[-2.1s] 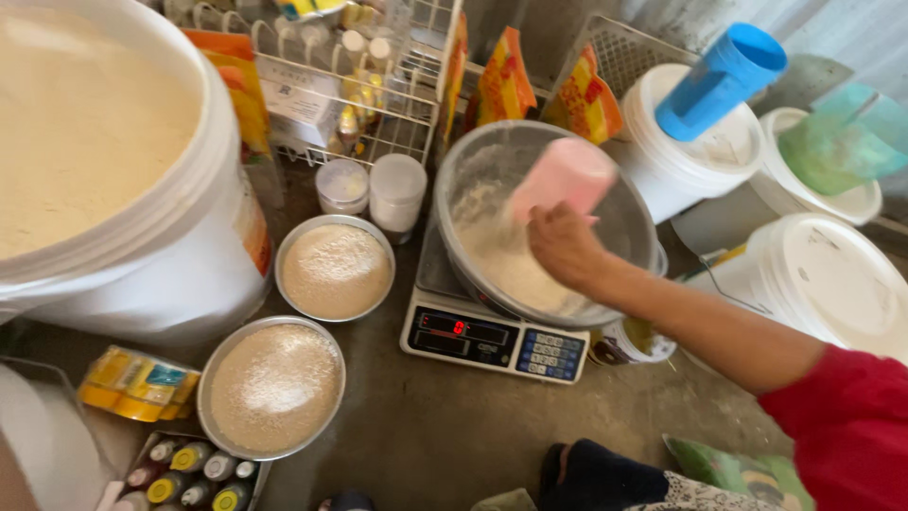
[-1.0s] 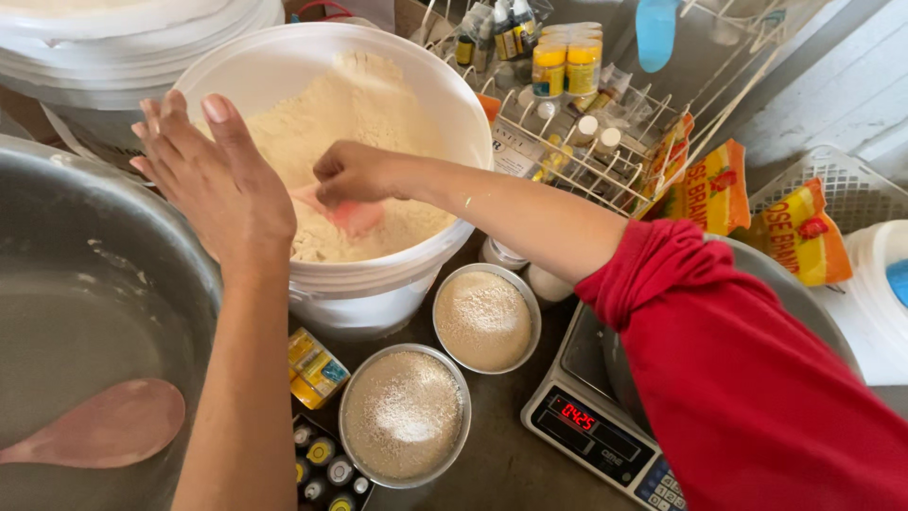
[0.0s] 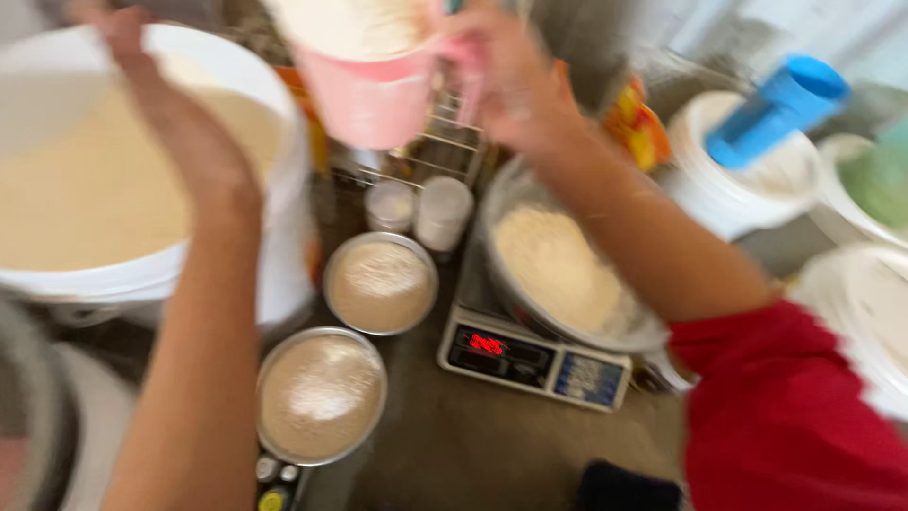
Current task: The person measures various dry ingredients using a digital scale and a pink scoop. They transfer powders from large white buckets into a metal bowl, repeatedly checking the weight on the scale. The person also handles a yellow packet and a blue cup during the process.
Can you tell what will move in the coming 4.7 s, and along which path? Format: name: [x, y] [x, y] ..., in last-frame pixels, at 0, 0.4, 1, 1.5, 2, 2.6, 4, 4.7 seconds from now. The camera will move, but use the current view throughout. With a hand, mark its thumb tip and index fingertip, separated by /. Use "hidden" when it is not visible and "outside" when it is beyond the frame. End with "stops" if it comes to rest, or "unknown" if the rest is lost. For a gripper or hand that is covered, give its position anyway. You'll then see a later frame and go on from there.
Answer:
pink plastic measuring scoop: [369, 74] [635, 167] [204, 43] [213, 223] [167, 179] [462, 64] [161, 107] [137, 150]
left hand: [123, 53]/[130, 11] [505, 133]/[500, 127] [8, 102]/outside [59, 145]/outside [51, 146]/outside outside [44, 114]/outside [6, 118]/outside
right hand: [452, 27]/[454, 34] [622, 220]/[626, 214] [303, 72]/[295, 53] [232, 221]/[239, 216] [204, 112]/[208, 129] [538, 15]/[521, 23] [80, 159]/[43, 143] [169, 109]/[186, 118]

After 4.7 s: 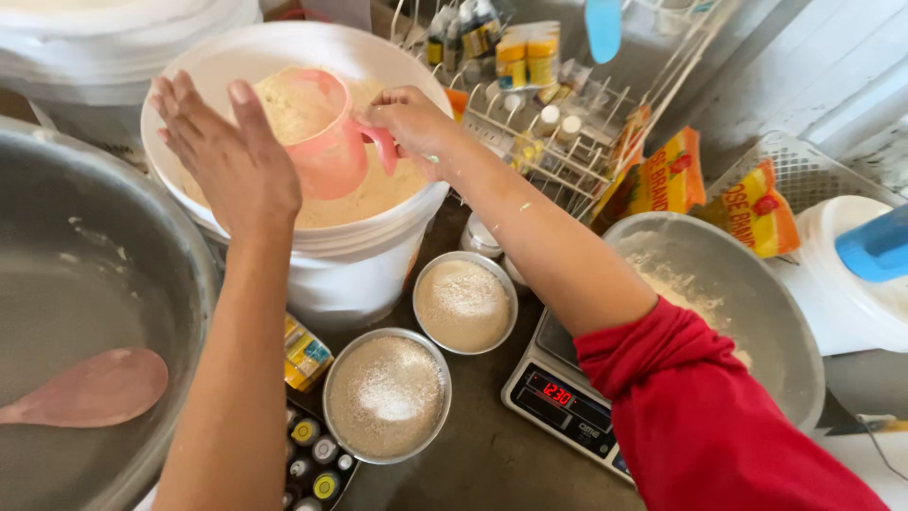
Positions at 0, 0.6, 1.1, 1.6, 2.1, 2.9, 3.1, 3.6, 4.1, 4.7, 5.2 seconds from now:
pink plastic measuring scoop: [318, 135] [776, 230] [865, 273] [803, 297] [782, 302] [373, 155] [373, 155] hidden hidden hidden hidden
white bucket with plain lid: [858, 476] [858, 476] [858, 476] [858, 476] [858, 476] [858, 476] [858, 476] outside outside outside outside
left hand: [235, 88]/[175, 72] [632, 171]/[612, 168] [628, 208]/[611, 206] [634, 201]/[613, 193] [631, 197]/[609, 192] [425, 77]/[396, 43] [708, 155]/[684, 102] outside outside/[865, 305] [900, 477]/[854, 411] outside/[867, 417]
right hand: [345, 105]/[352, 115] [767, 257]/[783, 245] [801, 322]/[814, 310] [784, 331]/[806, 326] [775, 323]/[799, 320] [501, 181]/[504, 169] [717, 271]/[719, 252] outside outside outside outside

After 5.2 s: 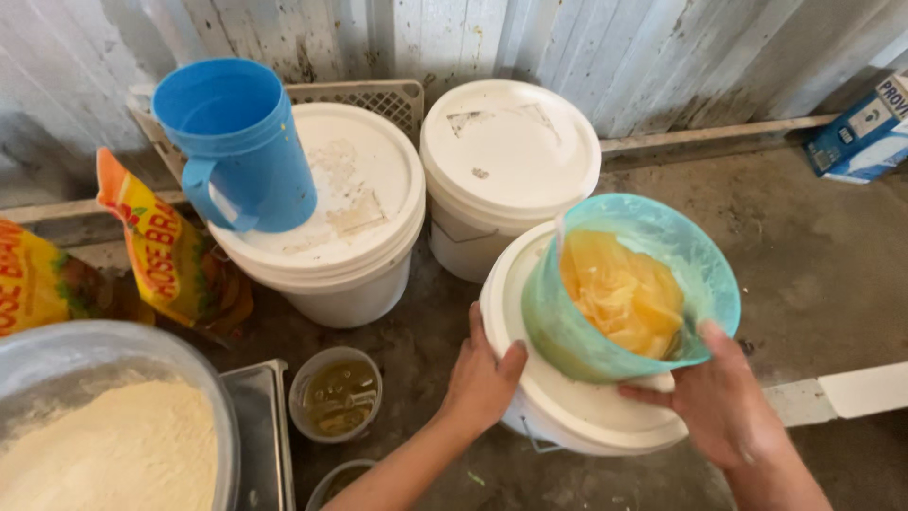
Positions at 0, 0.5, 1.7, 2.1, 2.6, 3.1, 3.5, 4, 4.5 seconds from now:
white bucket of cocoa powder: [575, 383] [578, 351] stops
white bucket lid with square label mark: [593, 348] [602, 328] [624, 226] [424, 228] stops
translucent green pitcher of margarine: [629, 291] [571, 145] [526, 109] stops
brown spoon: hidden hidden hidden hidden hidden [582, 284] [538, 319] [602, 298] [558, 223]
left hand: [518, 347]/[468, 304] [526, 340]/[474, 297] [512, 234]/[490, 253] [346, 256]/[332, 285] [324, 288]/[309, 294] [320, 283]/[316, 283] [324, 297]/[310, 283] [348, 294]/[343, 278] [199, 286]/[247, 269]
right hand: [736, 315]/[666, 297] [611, 157]/[601, 150] [730, 199]/[749, 216] [560, 256]/[563, 249] [573, 323]/[572, 317] [613, 286]/[621, 286] [554, 320]/[571, 326] [647, 300]/[656, 311] [623, 223]/[657, 257]

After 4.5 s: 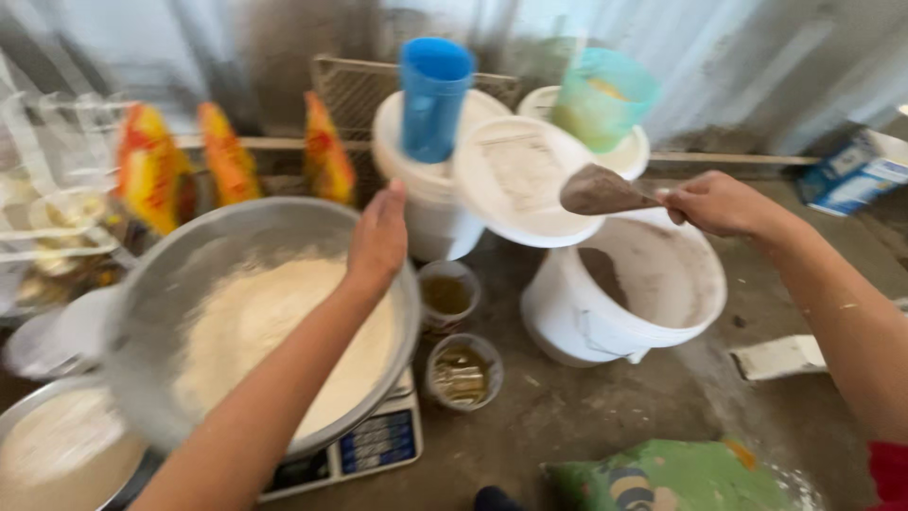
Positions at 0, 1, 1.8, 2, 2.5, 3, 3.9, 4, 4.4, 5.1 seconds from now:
brown spoon: [613, 194] [460, 179] [592, 306] [557, 318] [627, 275] [513, 187] [390, 211] [436, 194] [356, 296] [429, 226]
left hand: [396, 183]/[402, 189] [328, 199]/[342, 193] [537, 239]/[526, 229] [537, 234]/[524, 226] [467, 207]/[458, 198] [231, 200]/[252, 196] [170, 214]/[216, 223] [187, 213]/[230, 225] [194, 216]/[236, 232] [290, 188]/[338, 186]
right hand: [664, 195]/[686, 224] [523, 208]/[510, 223] [610, 304]/[628, 306] [569, 318]/[580, 318] [678, 277]/[676, 294] [585, 179]/[589, 205] [454, 226]/[450, 241] [484, 206]/[494, 233] [388, 288]/[407, 304] [496, 241]/[503, 267]

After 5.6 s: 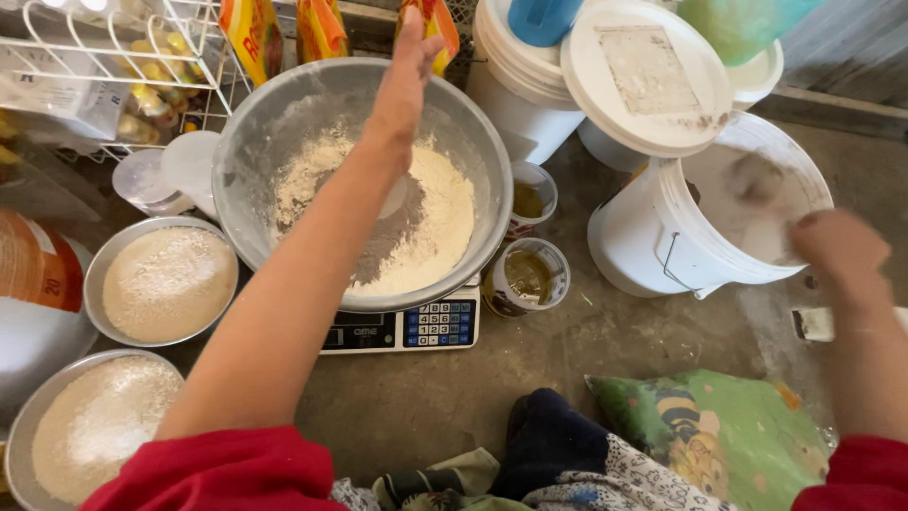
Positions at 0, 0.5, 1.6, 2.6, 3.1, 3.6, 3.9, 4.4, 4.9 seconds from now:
grey mixing bowl: [363, 185] [363, 185] [363, 185] [369, 192] [443, 169] outside outside outside outside
brown spoon: [762, 185] [474, 169] [548, 113] hidden hidden hidden hidden hidden hidden
left hand: [408, 21]/[436, 35] [303, 44]/[345, 61] [406, 52]/[439, 69] [267, 144]/[220, 150] [322, 50]/[292, 89] [827, 221]/[789, 219] outside outside/[784, 484] outside/[718, 494]
right hand: [804, 224]/[808, 233] [536, 180]/[540, 183] [616, 143]/[612, 174] [477, 199]/[483, 195] [580, 243]/[579, 239] outside outside outside outside

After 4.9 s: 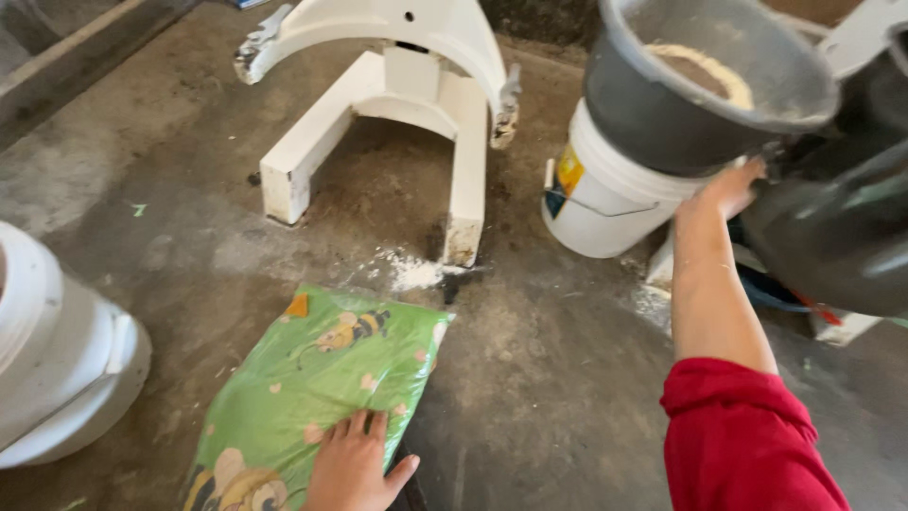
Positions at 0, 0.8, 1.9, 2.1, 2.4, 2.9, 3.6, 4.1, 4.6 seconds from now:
grey mixing bowl: [709, 82] [735, 193] [735, 193] [735, 193] [735, 193] [735, 193] hidden hidden hidden
green cushion with bee print: [319, 405] [319, 405] [319, 442] [338, 454] outside [373, 497] outside outside outside
white bucket with yellow and blue label: [613, 187] [615, 229] [616, 269] [616, 269] [616, 269] [616, 269] [616, 269] [616, 269] hidden
left hand: [411, 461]/[379, 402] [406, 473]/[379, 416] [368, 453]/[365, 418] [406, 459]/[398, 430] [473, 475]/[444, 454] outside outside outside outside
right hand: [765, 142]/[739, 143] [682, 221]/[673, 235] unknown

